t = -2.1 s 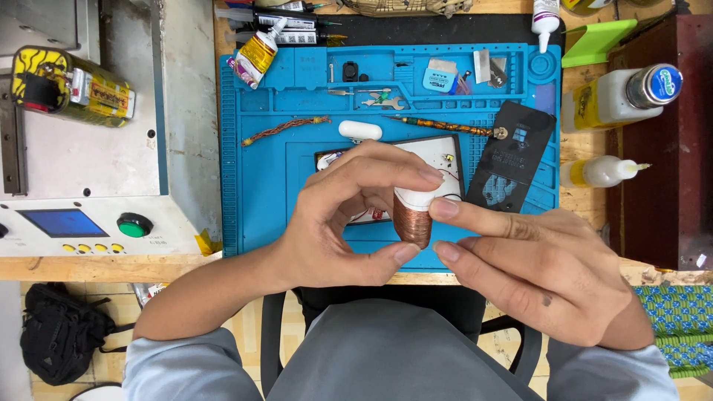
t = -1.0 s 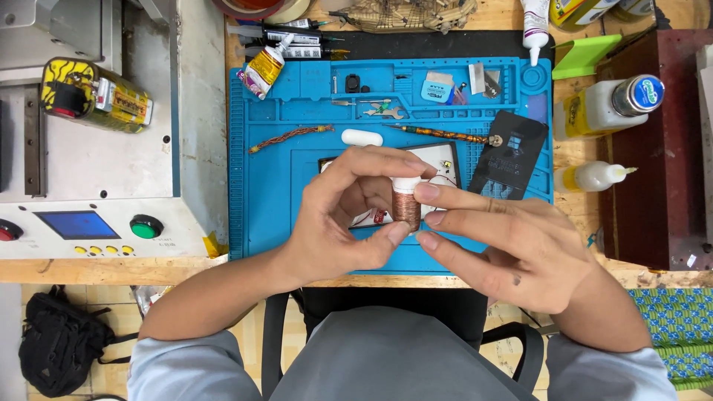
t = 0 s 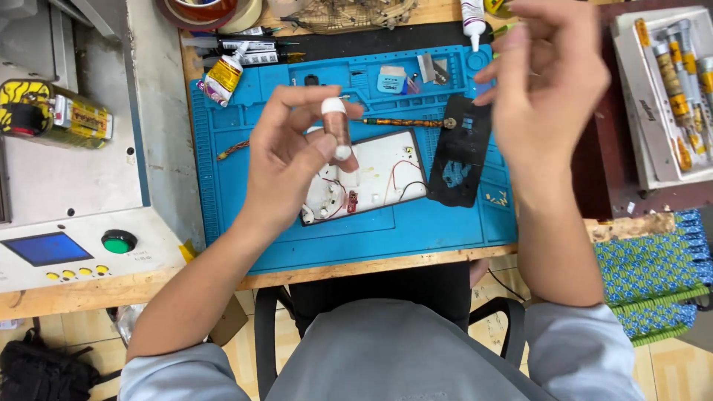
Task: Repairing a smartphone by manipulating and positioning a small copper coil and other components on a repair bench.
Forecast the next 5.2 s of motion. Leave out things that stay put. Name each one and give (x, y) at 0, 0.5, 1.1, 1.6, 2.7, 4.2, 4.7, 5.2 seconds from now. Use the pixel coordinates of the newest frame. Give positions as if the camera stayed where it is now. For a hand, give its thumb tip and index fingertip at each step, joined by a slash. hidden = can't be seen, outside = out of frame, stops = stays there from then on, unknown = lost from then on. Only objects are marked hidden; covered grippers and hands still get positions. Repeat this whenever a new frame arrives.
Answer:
white earbud case wrapped in copper wire: (336, 128) (331, 126) (350, 149) (356, 158) (332, 144) (309, 173) stops
craft knife with orange patterned handle: (405, 123) (405, 123) (560, 181) (541, 256) (515, 233) (397, 283) stops
left hand: (337, 138)/(333, 99) (324, 133)/(330, 89) (347, 154)/(347, 118) (351, 171)/(348, 127) (328, 163)/(312, 116) (318, 202)/(295, 151) stops
right hand: (513, 35)/(508, 22) (414, 133)/(405, 126) (558, 210)/(529, 203) (551, 255)/(538, 251) (490, 208)/(491, 205) (382, 263)/(389, 256) (383, 252)/(386, 250) (383, 246)/(387, 249)

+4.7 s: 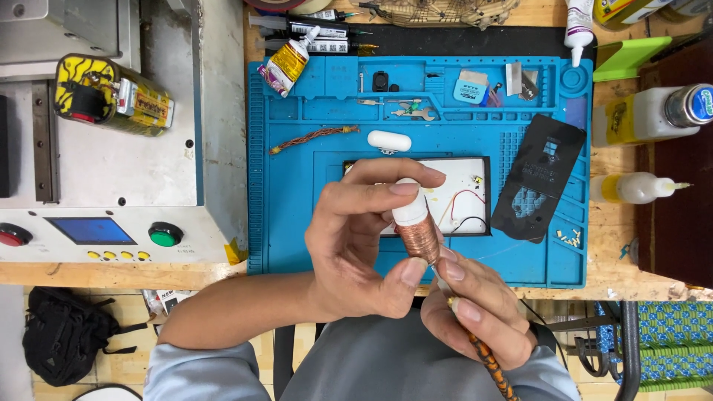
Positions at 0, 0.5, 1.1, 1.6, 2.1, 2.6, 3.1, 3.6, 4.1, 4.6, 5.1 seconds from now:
white earbud case wrapped in copper wire: (417, 224) (418, 224) (417, 227) (418, 225) (414, 225) (415, 230) (422, 228) (431, 193) (432, 201) (437, 211) (445, 255)
craft knife with orange patterned handle: (474, 339) (474, 336) (475, 338) (476, 338) (473, 337) (476, 340) (498, 350) (506, 321) (484, 305) (521, 332) (538, 328)
left hand: (422, 260)/(404, 196) (422, 260)/(405, 197) (422, 261)/(406, 199) (424, 260)/(407, 198) (420, 258)/(403, 198) (420, 265)/(404, 202) (424, 255)/(412, 194) (433, 210)/(433, 159) (434, 216)/(435, 156) (438, 233)/(438, 166) (445, 286)/(444, 222)
right hand: (454, 295)/(468, 303) (452, 286)/(469, 301) (453, 286)/(470, 304) (454, 284)/(472, 304) (446, 294)/(467, 297) (447, 284)/(468, 299) (489, 350)/(499, 327) (464, 307)/(469, 280) (439, 286)/(444, 265) (475, 309)/(471, 277) (478, 300)/(486, 279)

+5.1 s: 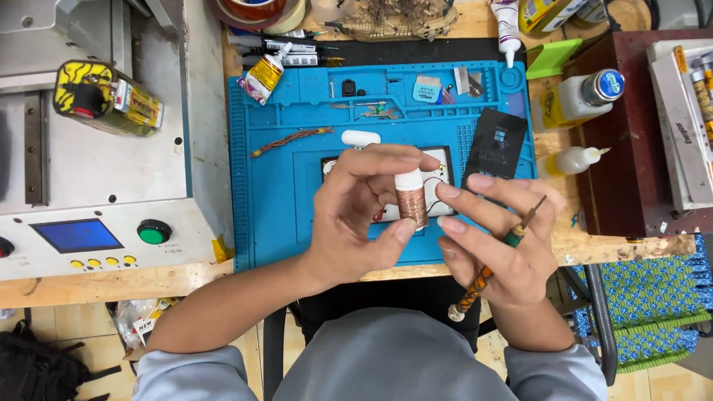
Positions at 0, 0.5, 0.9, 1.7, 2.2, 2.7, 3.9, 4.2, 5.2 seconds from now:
white earbud case wrapped in copper wire: (411, 199) (413, 205) (392, 140) (398, 117) (394, 123) (395, 125) stops
craft knife with orange patterned handle: (496, 260) (488, 262) (521, 220) (396, 278) (390, 249) (397, 254) (397, 260) stops
left hand: (415, 226)/(407, 172) (417, 234)/(414, 181) (395, 152)/(389, 111) (392, 119)/(394, 82) (390, 125)/(390, 89) (390, 130)/(389, 91) stops
right hand: (446, 247)/(449, 226) (442, 252)/(442, 237) (481, 201)/(461, 159) (348, 280)/(336, 273) (363, 244)/(351, 239) (367, 248)/(367, 244) (359, 266)/(363, 247) (359, 268)/(357, 248) (363, 264)/(348, 248)

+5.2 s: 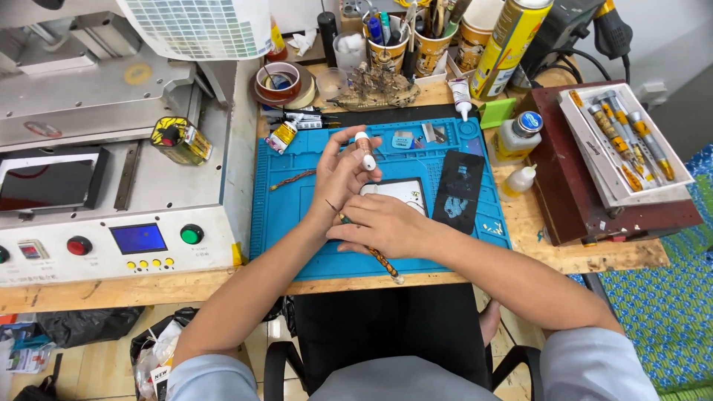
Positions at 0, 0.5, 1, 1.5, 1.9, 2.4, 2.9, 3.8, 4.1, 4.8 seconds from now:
white earbud case wrapped in copper wire: (365, 151) (367, 151) (372, 156) (373, 156) (373, 156) (373, 157) (372, 156) (370, 154) (375, 155) (379, 162)
craft knife with orange patterned handle: (365, 243) (365, 241) (364, 239) (365, 240) (363, 241) (364, 241) (364, 241) (515, 273) (508, 260) (509, 256)
left hand: (360, 152)/(361, 128) (362, 153)/(363, 131) (367, 155)/(370, 136) (369, 156)/(372, 136) (368, 156)/(370, 136) (368, 157)/(371, 137) (367, 156)/(370, 137) (368, 154)/(370, 136) (374, 158)/(374, 135) (382, 171)/(373, 146)
right hand: (338, 244)/(327, 231) (338, 243)/(327, 229) (337, 241)/(326, 228) (339, 242)/(327, 228) (338, 244)/(327, 229) (337, 245)/(327, 228) (337, 247)/(330, 229) (482, 235)/(483, 234) (481, 227)/(480, 228) (485, 228)/(481, 225)

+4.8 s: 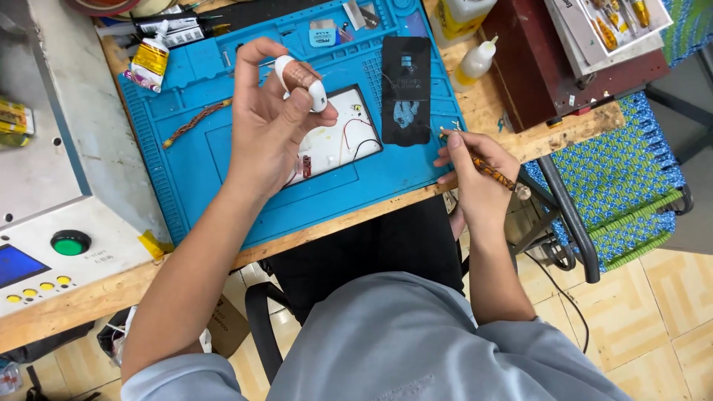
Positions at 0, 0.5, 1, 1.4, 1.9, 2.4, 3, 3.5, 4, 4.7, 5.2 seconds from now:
white earbud case wrapped in copper wire: (301, 82) (298, 99) (230, 103) (253, 136) (261, 151) (262, 151) (264, 150) (258, 146) (273, 140) (283, 117) (267, 109)
craft knife with orange patterned handle: (480, 164) (471, 156) (463, 35) (389, 105) (394, 119) (398, 135) (401, 139) (405, 110) (342, 106) (350, 93) (376, 67)
left hand: (308, 95)/(284, 57) (330, 119)/(280, 56) (273, 121)/(211, 88) (295, 165)/(234, 120) (303, 176)/(246, 138) (304, 177)/(246, 137) (305, 176)/(249, 137) (301, 167)/(245, 133) (304, 160)/(259, 132) (295, 140)/(267, 105) (296, 136)/(263, 97)
right hand: (451, 136)/(444, 133) (442, 136)/(439, 126) (423, 70)/(389, 68) (361, 132)/(346, 125) (376, 150)/(356, 141) (372, 164)/(357, 150) (369, 167)/(355, 151) (394, 117)/(375, 110) (307, 115)/(287, 115) (315, 124)/(305, 96) (379, 39)/(361, 63)

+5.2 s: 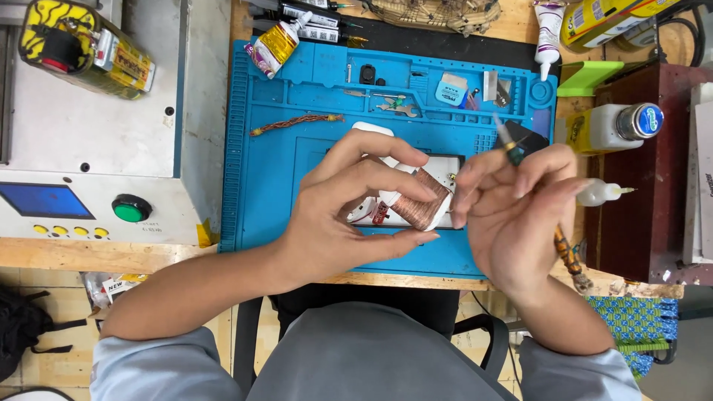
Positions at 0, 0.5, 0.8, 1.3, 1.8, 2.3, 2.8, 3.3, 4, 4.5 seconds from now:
craft knife with orange patterned handle: (543, 203) (518, 210) (517, 208) (517, 210) (527, 215) (530, 217) (530, 218) (535, 218) (531, 227) (531, 230)
left hand: (431, 234)/(425, 191) (431, 223)/(432, 194) (434, 224)/(433, 195) (435, 225)/(432, 198) (429, 232)/(435, 203) (434, 238)/(435, 212) (434, 237)/(436, 222) (426, 227)/(428, 167) (423, 238)/(441, 163) (422, 250)/(444, 170)
right hand: (570, 187)/(520, 181) (456, 235)/(515, 204) (454, 235)/(514, 210) (447, 231)/(514, 214) (453, 236)/(523, 219) (453, 241)/(523, 222) (453, 236)/(524, 223) (454, 228)/(525, 225) (446, 240)/(508, 245) (450, 247)/(505, 250)

